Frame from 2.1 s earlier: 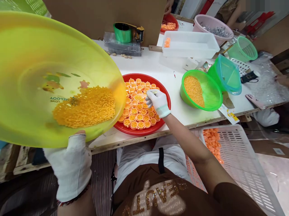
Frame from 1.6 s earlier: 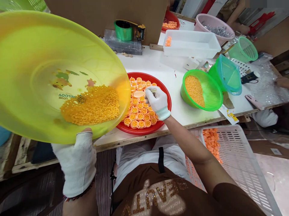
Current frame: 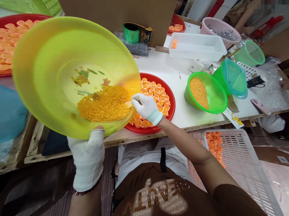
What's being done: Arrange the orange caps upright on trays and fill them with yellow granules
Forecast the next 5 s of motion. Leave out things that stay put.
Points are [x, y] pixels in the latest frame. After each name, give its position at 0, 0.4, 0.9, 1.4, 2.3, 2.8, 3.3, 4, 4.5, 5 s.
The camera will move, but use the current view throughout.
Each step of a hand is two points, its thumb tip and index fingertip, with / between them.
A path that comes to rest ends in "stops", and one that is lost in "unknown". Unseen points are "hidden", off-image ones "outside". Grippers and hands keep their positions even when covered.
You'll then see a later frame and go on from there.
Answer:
large yellow-green basin of yellow granules: [77, 78] [64, 80] [46, 78] [68, 77] [42, 80] [51, 76] [63, 79] [44, 78] [36, 77] [69, 78]
small translucent plastic spoon: [130, 104] [128, 105] [131, 108] [122, 107] [134, 107] [128, 100] [123, 106] [130, 101] [126, 101] [123, 105]
left hand: [103, 125]/[86, 114] [95, 126]/[76, 115] [83, 126]/[68, 117] [95, 125]/[78, 114] [83, 128]/[57, 116] [90, 127]/[66, 115] [93, 125]/[79, 117] [87, 127]/[66, 117] [84, 127]/[61, 118] [96, 126]/[80, 117]
right hand: [133, 100]/[133, 103] [134, 98]/[135, 100] [134, 108]/[133, 110] [126, 102]/[125, 104] [138, 104]/[137, 105] [133, 101]/[131, 103] [129, 99]/[130, 101] [135, 96]/[135, 97] [130, 102]/[128, 104] [128, 100]/[127, 101]

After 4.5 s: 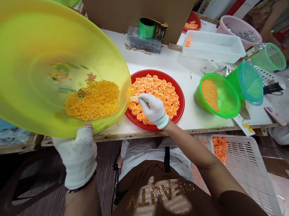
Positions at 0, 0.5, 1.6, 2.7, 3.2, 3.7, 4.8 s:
large yellow-green basin of yellow granules: [55, 70] [84, 73] [56, 68] [45, 69] [86, 69] [84, 69] [89, 70]
small translucent plastic spoon: [135, 98] [131, 102] [143, 93] [135, 99] [131, 101] [136, 97] [134, 99]
left hand: [94, 121]/[74, 110] [105, 121]/[91, 111] [93, 119]/[71, 107] [85, 120]/[74, 113] [107, 119]/[92, 109] [108, 118]/[94, 107] [108, 119]/[91, 107]
right hand: [139, 100]/[137, 102] [136, 98]/[136, 99] [147, 90]/[145, 92] [139, 96]/[138, 99] [135, 96]/[134, 98] [141, 92]/[141, 93] [139, 94]/[138, 97]

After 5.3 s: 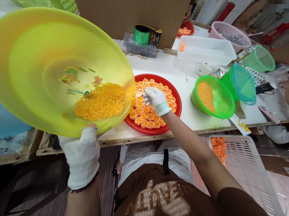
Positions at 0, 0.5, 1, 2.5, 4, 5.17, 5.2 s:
large yellow-green basin of yellow granules: [64, 73] [55, 73] [78, 75] [78, 75] [69, 75] [75, 75] [72, 75]
small translucent plastic spoon: [139, 94] [139, 92] [131, 101] [137, 96] [141, 91] [134, 96] [134, 95]
left hand: [97, 123]/[74, 109] [93, 124]/[66, 110] [105, 124]/[86, 111] [105, 122]/[88, 109] [100, 122]/[79, 109] stops
right hand: [144, 89]/[145, 91] [142, 92]/[140, 94] [134, 97]/[133, 98] [144, 90]/[144, 93] [148, 87]/[149, 91] [141, 90]/[140, 92] [141, 89]/[141, 91]

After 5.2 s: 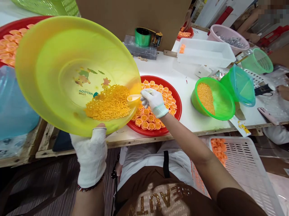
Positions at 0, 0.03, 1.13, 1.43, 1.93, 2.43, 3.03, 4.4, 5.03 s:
large yellow-green basin of yellow granules: [79, 77] [76, 77] [75, 76] [81, 76] [81, 76] [47, 77] [76, 71] [95, 74] [56, 73]
small translucent plastic spoon: [135, 97] [136, 96] [133, 94] [128, 100] [129, 100] [141, 88] [129, 97] [129, 99] [146, 87]
left hand: [105, 123]/[84, 111] [104, 123]/[82, 110] [103, 122]/[82, 110] [106, 122]/[88, 111] [106, 122]/[86, 111] [93, 123]/[65, 112] [105, 120]/[80, 106] [110, 116]/[89, 105] [95, 117]/[67, 104]
right hand: [142, 91]/[142, 93] [143, 90]/[142, 92] [138, 89]/[138, 92] [133, 95]/[133, 97] [133, 95]/[133, 96] [143, 85]/[142, 87] [133, 91]/[132, 93] [133, 94]/[133, 96] [149, 82]/[148, 84]

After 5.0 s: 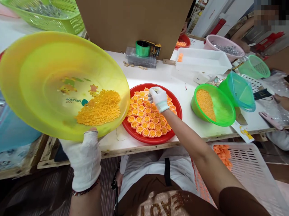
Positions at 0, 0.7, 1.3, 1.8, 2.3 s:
large yellow-green basin of yellow granules: [65, 86] [104, 87] [73, 86] [109, 84] [108, 82]
small translucent plastic spoon: [147, 95] [133, 106] [151, 95] [139, 104] [149, 97]
left hand: [98, 126]/[74, 113] [115, 124]/[98, 114] [101, 124]/[79, 112] [118, 121]/[102, 110] [119, 119]/[104, 108]
right hand: [149, 90]/[149, 92] [136, 102]/[136, 103] [154, 92]/[153, 94] [144, 98]/[143, 101] [155, 93]/[156, 96]

